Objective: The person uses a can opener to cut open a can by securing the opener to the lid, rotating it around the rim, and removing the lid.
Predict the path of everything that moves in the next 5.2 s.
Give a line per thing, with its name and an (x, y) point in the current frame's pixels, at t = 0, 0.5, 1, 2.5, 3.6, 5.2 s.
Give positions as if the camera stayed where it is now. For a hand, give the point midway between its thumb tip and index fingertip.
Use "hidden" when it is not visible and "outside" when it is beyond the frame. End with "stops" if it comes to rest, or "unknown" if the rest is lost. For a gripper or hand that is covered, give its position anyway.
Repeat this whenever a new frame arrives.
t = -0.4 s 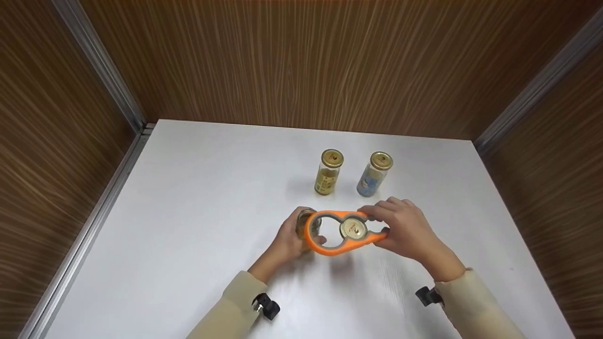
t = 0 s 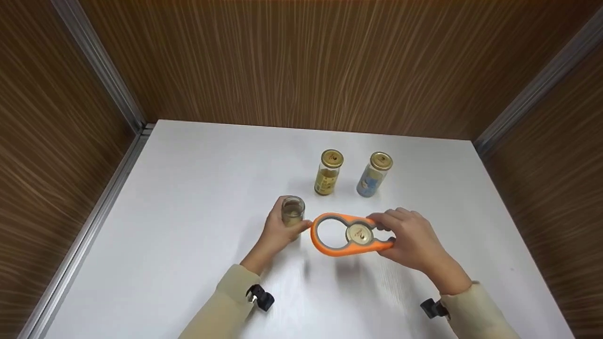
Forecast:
glass jar with pale yellow contents: (293, 213) (284, 206) (279, 199) (270, 176) stops
gold metal jar lid: (359, 234) (363, 239) (364, 242) (369, 248) (368, 250) (356, 251)
orange and gray jar opener: (351, 234) (355, 239) (356, 242) (361, 248) (360, 249) (349, 253)
left hand: (311, 208) (300, 199) (294, 192) (284, 168) (282, 164) (355, 243)
right hand: (379, 231) (382, 235) (384, 237) (388, 243) (386, 245) (372, 247)

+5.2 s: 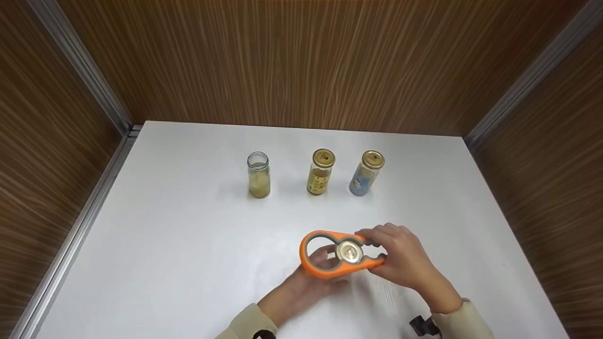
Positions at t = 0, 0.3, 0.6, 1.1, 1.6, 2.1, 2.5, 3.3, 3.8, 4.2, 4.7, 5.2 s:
gold metal jar lid: (350, 251) (339, 258) (342, 263) (339, 263) (317, 253) (297, 237) (277, 226) (256, 214) stops
left hand: (348, 243) (341, 241) (345, 243) (347, 244) (332, 246) (310, 229) (292, 218) (268, 208) (270, 206) (269, 207) (273, 206) (308, 180)

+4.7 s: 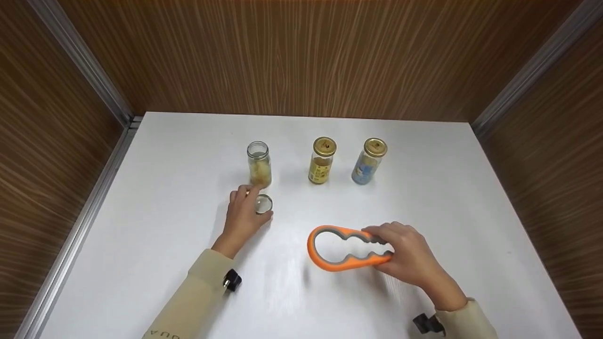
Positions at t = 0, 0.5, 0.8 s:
left hand: (274, 196) (308, 170) (326, 155)

